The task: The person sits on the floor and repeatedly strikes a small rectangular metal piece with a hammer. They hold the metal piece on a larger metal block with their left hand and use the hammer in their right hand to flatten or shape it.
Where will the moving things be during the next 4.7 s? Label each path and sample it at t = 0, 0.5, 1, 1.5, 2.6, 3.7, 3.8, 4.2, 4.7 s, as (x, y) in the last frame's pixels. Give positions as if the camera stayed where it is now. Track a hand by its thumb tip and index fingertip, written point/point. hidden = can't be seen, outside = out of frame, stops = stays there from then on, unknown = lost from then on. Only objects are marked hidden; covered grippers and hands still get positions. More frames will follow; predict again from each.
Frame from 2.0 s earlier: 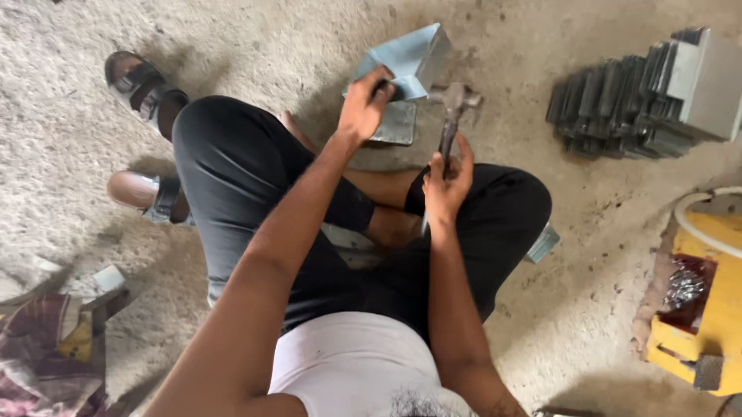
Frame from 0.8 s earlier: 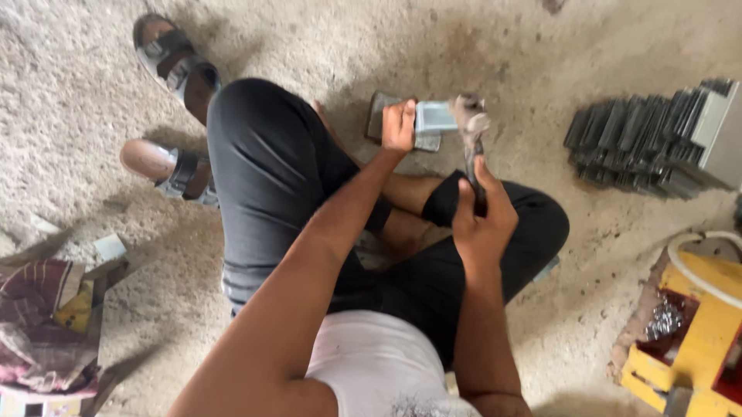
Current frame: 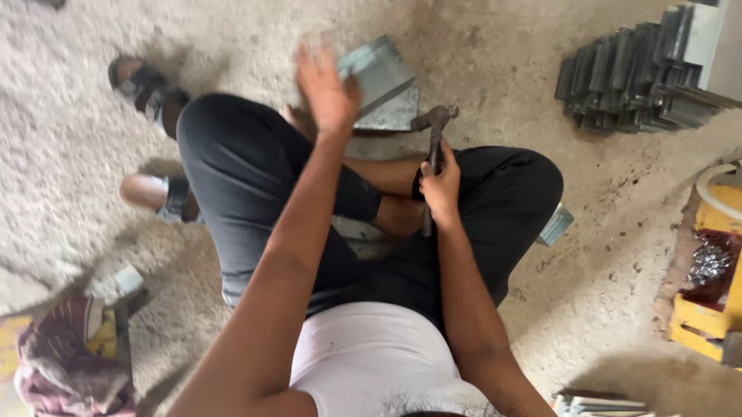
metal hammer: (435, 147) (430, 136) (404, 133) (403, 137) (454, 159) (430, 156) (435, 148) (570, 134) (474, 125)
folded rectangular sheet-metal piece: (374, 76) (389, 63) (399, 82) (387, 99) (373, 122) (372, 146) (371, 125) (375, 114) (369, 114)
left hand: (340, 71)/(327, 50) (390, 80)/(388, 58) (423, 56)/(415, 79) (430, 70)/(410, 71) (371, 96)/(379, 67) (372, 113)/(386, 94) (378, 109)/(400, 85) (398, 111)/(398, 101) (392, 107)/(394, 97)
right hand: (424, 170)/(439, 146) (415, 164)/(437, 137) (402, 157)/(411, 139) (401, 152)/(409, 138) (443, 180)/(444, 167) (428, 165)/(426, 164) (428, 166)/(429, 155) (527, 171)/(554, 136) (462, 154)/(470, 133)

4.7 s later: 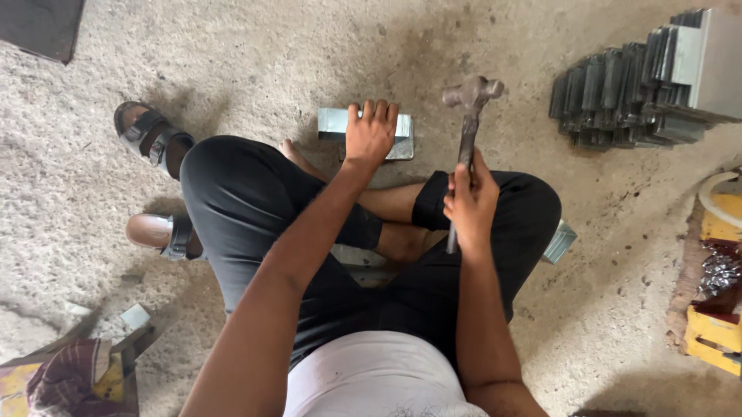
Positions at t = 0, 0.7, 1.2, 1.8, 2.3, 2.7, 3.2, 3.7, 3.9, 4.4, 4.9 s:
metal hammer: (468, 137) (421, 123) (413, 134) (489, 128) (459, 139) (463, 128) (468, 138) (404, 135) (435, 132) (476, 118) (435, 152)
folded rectangular sheet-metal piece: (364, 124) (410, 100) (413, 100) (378, 108) (375, 125) (373, 121) (374, 107) (401, 99) (400, 102) (394, 109) (368, 126)
left hand: (387, 117)/(389, 107) (385, 122)/(380, 98) (387, 121)/(380, 98) (387, 110)/(390, 91) (386, 112)/(387, 103) (385, 116)/(385, 109) (374, 119)/(373, 96) (372, 122)/(368, 98) (371, 123)/(363, 97) (366, 121)/(353, 92) (342, 121)/(335, 92)
right hand: (457, 166)/(465, 144) (416, 167)/(435, 134) (410, 168)/(418, 140) (472, 181)/(495, 156) (449, 160)/(457, 139) (450, 161)/(462, 143) (456, 180)/(472, 157) (410, 169)/(418, 150) (435, 182)/(446, 158) (463, 146)/(472, 125) (429, 167)/(441, 152)

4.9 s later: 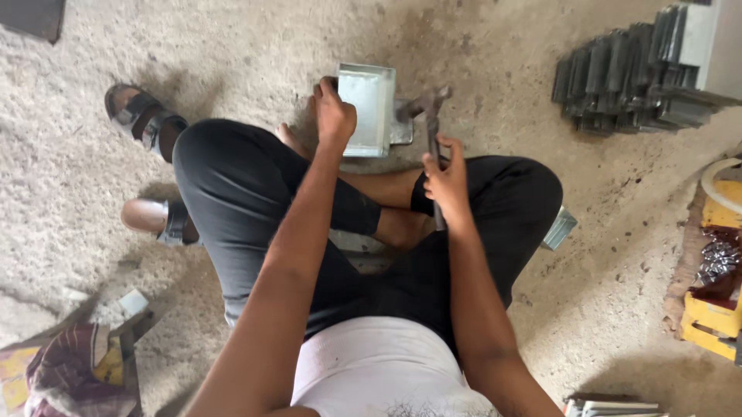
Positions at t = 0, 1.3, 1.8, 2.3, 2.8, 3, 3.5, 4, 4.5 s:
metal hammer: (434, 137) (453, 107) (436, 139) (459, 130) (400, 147) (413, 143) (431, 150) (427, 144) (440, 143)
folded rectangular sheet-metal piece: (365, 110) (358, 115) (361, 117) (403, 85) (413, 88) (408, 81) (405, 88) (379, 133) (348, 104)
left hand: (338, 105)/(330, 75) (330, 109)/(335, 63) (376, 98)/(359, 70) (354, 67)/(363, 100) (370, 83)/(377, 107) (368, 93)/(374, 87) (380, 85)/(381, 85) (371, 102)/(383, 79) (314, 78)/(317, 55)
right hand: (428, 151)/(440, 136) (443, 141)/(458, 122) (433, 157)/(441, 141) (440, 170)/(467, 145) (420, 189)/(431, 168) (425, 191)/(439, 164) (434, 189)/(455, 162) (420, 167)/(433, 145) (426, 167)/(439, 150)

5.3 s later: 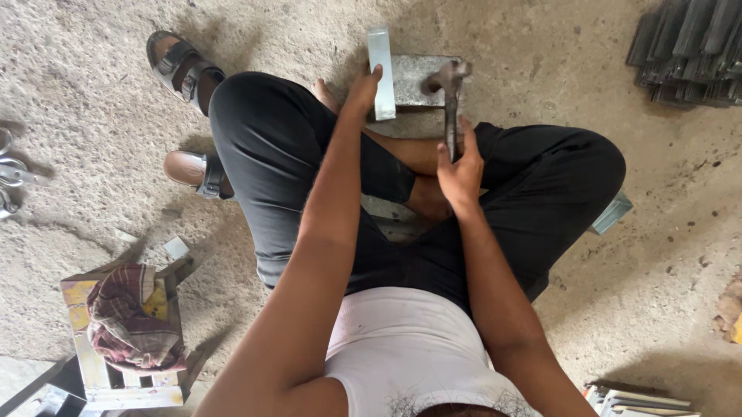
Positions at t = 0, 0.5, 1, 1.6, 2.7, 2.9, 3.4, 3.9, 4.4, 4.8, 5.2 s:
metal hammer: (451, 111) (419, 107) (424, 114) (445, 127) (461, 160) (461, 160) (461, 160) (461, 160) (449, 150) (523, 122) (490, 118)
folded rectangular sheet-metal piece: (380, 74) (387, 55) (392, 59) (380, 49) hidden hidden hidden hidden hidden hidden hidden
folded rectangular sheet-metal piece: (611, 213) (611, 213) (611, 213) (611, 213) (614, 205) (599, 216) (621, 135) (415, 105) (409, 102) (419, 114) (423, 116)
left hand: (376, 61)/(362, 52) (383, 48)/(375, 27) (386, 54)/(380, 33) (385, 71)/(364, 45) (311, 92)/(311, 81) (351, 74)/(353, 62) (370, 46)/(377, 48) (396, 71)/(377, 64) (391, 83)/(392, 51) (433, 85)/(445, 65) (434, 82)/(453, 65)
right hand: (442, 139)/(461, 119) (425, 133)/(420, 149) (431, 134)/(426, 158) (452, 133)/(441, 160) (596, 187)/(640, 178) (538, 209)/(562, 202) (613, 142)/(617, 139) (419, 150)/(426, 144) (449, 134)/(453, 135) (510, 124)/(529, 101) (475, 121)/(498, 96)

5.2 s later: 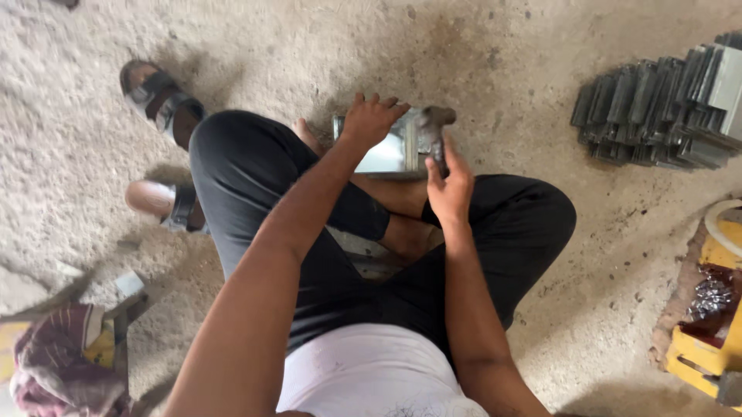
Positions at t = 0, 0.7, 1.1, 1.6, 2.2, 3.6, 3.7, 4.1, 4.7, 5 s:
metal hammer: (438, 148) (521, 151) (466, 130) (466, 141) (436, 151) (427, 156) (430, 147) (435, 152) (516, 142) (477, 124)
folded rectangular sheet-metal piece: (378, 142) (378, 113) (378, 116) (385, 106) (421, 107) (428, 111) (426, 97) (423, 103) (385, 117) (383, 110)
left hand: (388, 113)/(406, 99) (394, 109)/(396, 98) (397, 104)/(396, 100) (389, 105)/(392, 89) (396, 122)/(393, 96) (401, 123)/(392, 95) (400, 122)/(388, 92) (396, 121)/(393, 98) (399, 109)/(401, 97) (396, 111)/(398, 98)
right hand: (425, 151)/(445, 130) (508, 166)/(536, 139) (451, 125)/(468, 100) (461, 145)/(478, 116) (431, 169)/(448, 135) (417, 165)/(430, 135) (426, 161)/(442, 131) (431, 163)/(448, 137) (501, 154)/(534, 123) (465, 134)/(482, 113)

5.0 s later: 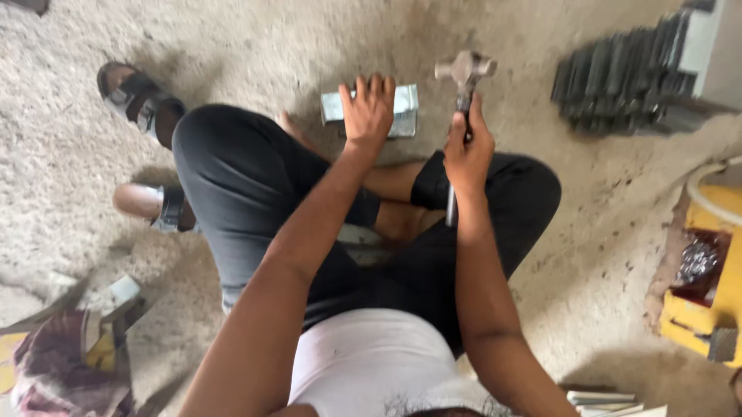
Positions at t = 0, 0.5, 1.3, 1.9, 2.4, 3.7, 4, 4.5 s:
metal hammer: (463, 110) (429, 152) (543, 181) (573, 202) (569, 176) (590, 201) (407, 142) (401, 113)
folded rectangular sheet-metal piece: (370, 103) (364, 106) (419, 89) (365, 94) (372, 113) (401, 88) (412, 90) (409, 92)
left hand: (383, 103)/(384, 90) (373, 87)/(369, 57) (380, 82)/(380, 103) (400, 103)/(392, 91) (346, 98)/(342, 75) (359, 99)/(365, 94) (373, 100)/(386, 101) (374, 104)/(373, 98)
right hand: (452, 121)/(467, 100) (425, 150)/(432, 131) (527, 205)/(568, 184) (551, 219)/(595, 212) (551, 197)/(545, 166) (552, 218)/(593, 213) (426, 173)/(441, 148) (399, 135)/(403, 108)

